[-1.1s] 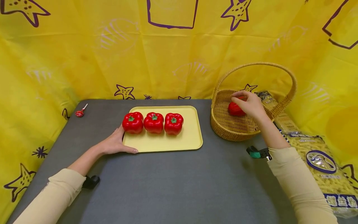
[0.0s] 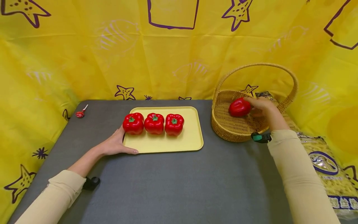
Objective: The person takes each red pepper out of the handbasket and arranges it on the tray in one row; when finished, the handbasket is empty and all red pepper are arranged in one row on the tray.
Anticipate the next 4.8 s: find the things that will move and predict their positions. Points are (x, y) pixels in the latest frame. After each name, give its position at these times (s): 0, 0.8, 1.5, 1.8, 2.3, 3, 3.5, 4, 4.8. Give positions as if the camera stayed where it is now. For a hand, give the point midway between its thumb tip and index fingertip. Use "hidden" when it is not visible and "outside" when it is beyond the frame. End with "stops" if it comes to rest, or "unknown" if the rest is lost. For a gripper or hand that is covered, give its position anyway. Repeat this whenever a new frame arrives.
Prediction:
red bell pepper: (240, 107) (237, 108) (237, 107) (237, 101) (236, 99) (224, 105) (207, 114) (199, 120) (194, 124)
right hand: (247, 100) (241, 104) (240, 104) (241, 97) (240, 94) (225, 100) (206, 111) (197, 118) (191, 124)

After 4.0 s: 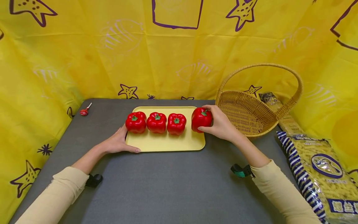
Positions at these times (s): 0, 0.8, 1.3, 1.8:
red bell pepper: (202, 119) (196, 123) stops
right hand: (199, 118) (194, 124) stops

